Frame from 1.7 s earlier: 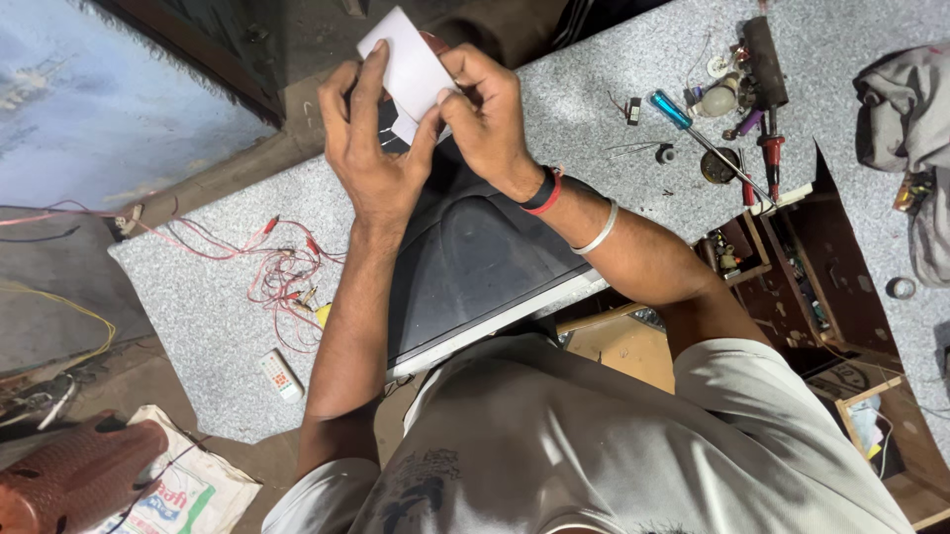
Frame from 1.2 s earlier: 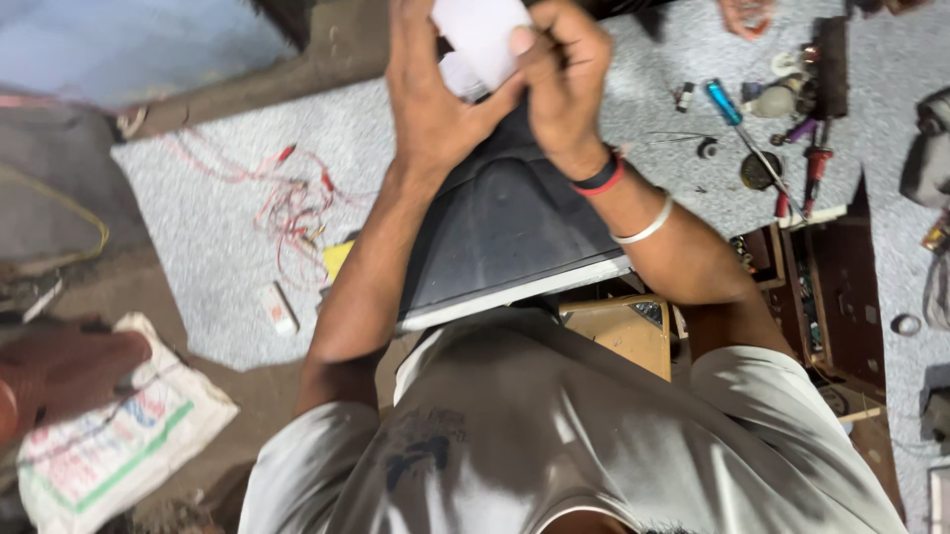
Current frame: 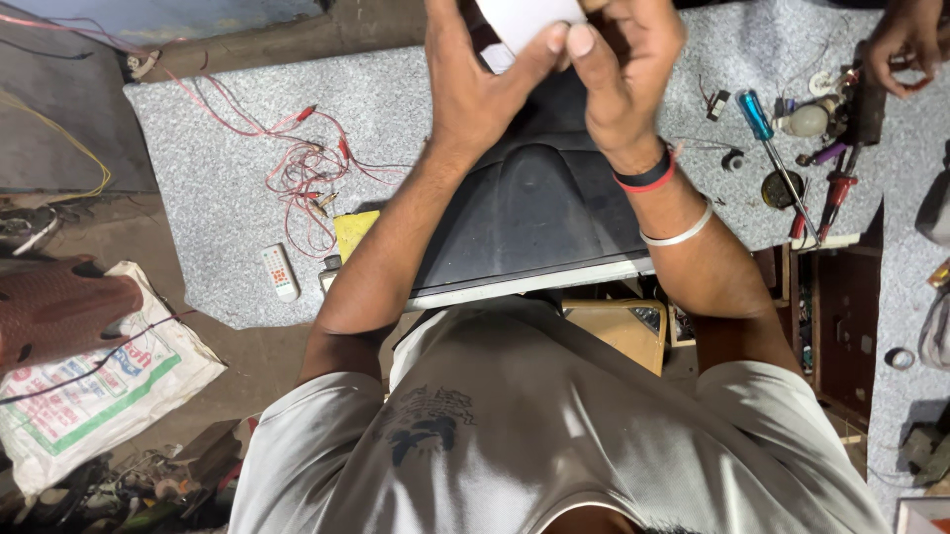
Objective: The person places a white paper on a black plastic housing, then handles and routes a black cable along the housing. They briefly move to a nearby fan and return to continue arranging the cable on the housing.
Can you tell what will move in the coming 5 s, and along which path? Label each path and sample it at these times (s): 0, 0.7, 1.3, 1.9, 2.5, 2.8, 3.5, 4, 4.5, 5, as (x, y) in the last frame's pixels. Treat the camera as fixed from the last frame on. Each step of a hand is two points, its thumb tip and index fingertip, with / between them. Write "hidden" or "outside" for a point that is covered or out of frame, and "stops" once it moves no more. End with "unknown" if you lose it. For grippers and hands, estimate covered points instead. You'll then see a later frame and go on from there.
roll of tape: (530, 19) (561, 29) (562, 25) outside outside outside outside outside outside (524, 3)
left hand: (556, 34)/outside (510, 11)/outside (537, 33)/outside (540, 20)/outside (528, 34)/outside (539, 44)/outside (570, 40)/outside (564, 40)/outside (551, 31)/outside (567, 21)/outside
right hand: (579, 33)/(587, 12) (608, 37)/(606, 16) (606, 43)/(617, 46) outside outside outside outside outside outside outside

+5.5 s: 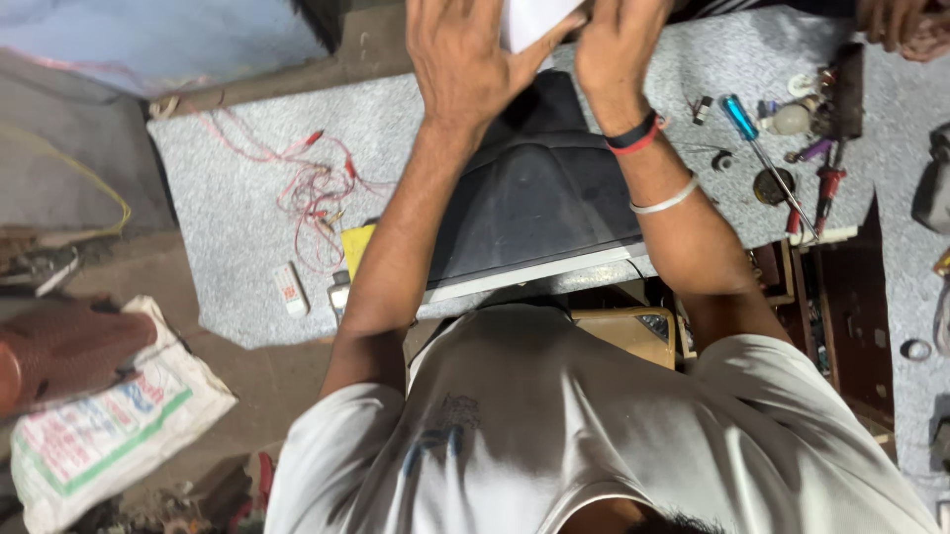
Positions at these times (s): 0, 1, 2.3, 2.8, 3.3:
roll of tape: (540, 18) (500, 10) hidden hidden hidden
black plastic TV housing: (534, 193) (534, 193) (534, 193) (532, 177) (525, 171)
left hand: (573, 20)/outside (530, 46)/outside unknown

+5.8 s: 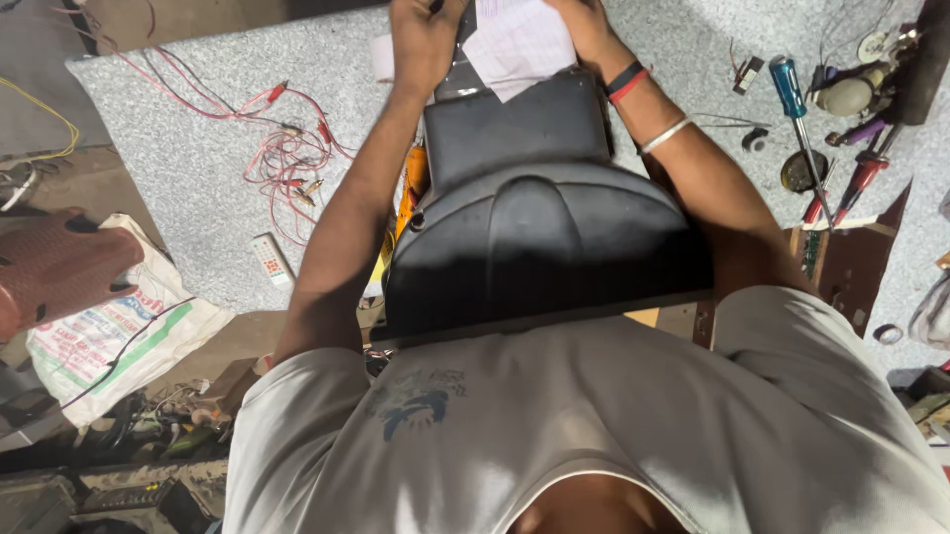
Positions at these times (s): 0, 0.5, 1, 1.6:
black plastic TV housing: (531, 200) (513, 208) (513, 201) (523, 190)
left hand: outside outside outside (520, 23)/outside

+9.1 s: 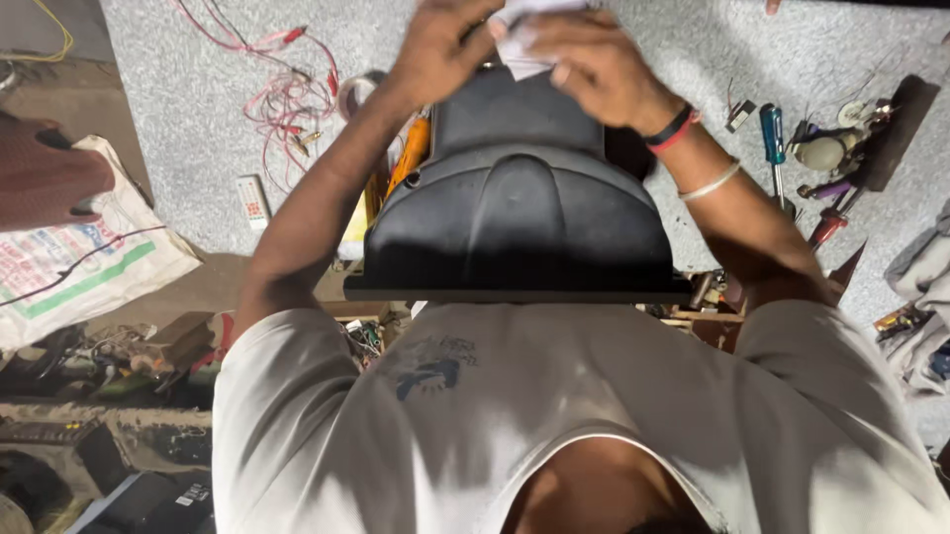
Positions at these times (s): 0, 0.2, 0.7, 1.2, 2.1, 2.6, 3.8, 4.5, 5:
black plastic TV housing: (520, 181) (518, 182) (515, 180) (518, 175) (519, 158) (526, 168) (528, 159) (516, 162) (518, 165)
white paper slip: (531, 37) (539, 13) (541, 23) (541, 23) (541, 20) (539, 30) (549, 14) (536, 8) (532, 16)
left hand: (506, 26)/outside (526, 106)/(539, 37) (466, 45)/outside outside outside outside outside (517, 22)/(454, 23) (537, 24)/outside
right hand: (540, 73)/(522, 48) (530, 124)/(509, 75) (591, 9)/outside outside outside (536, 11)/outside (626, 83)/outside (526, 31)/(560, 25) outside

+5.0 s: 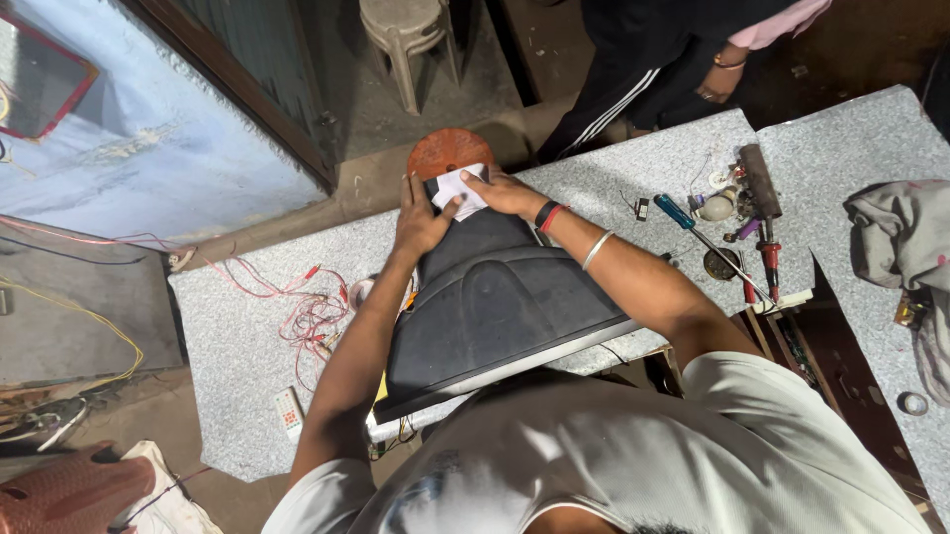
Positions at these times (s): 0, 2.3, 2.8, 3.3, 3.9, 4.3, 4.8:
white paper slip: (460, 191) hidden hidden hidden (465, 213) (469, 214) hidden

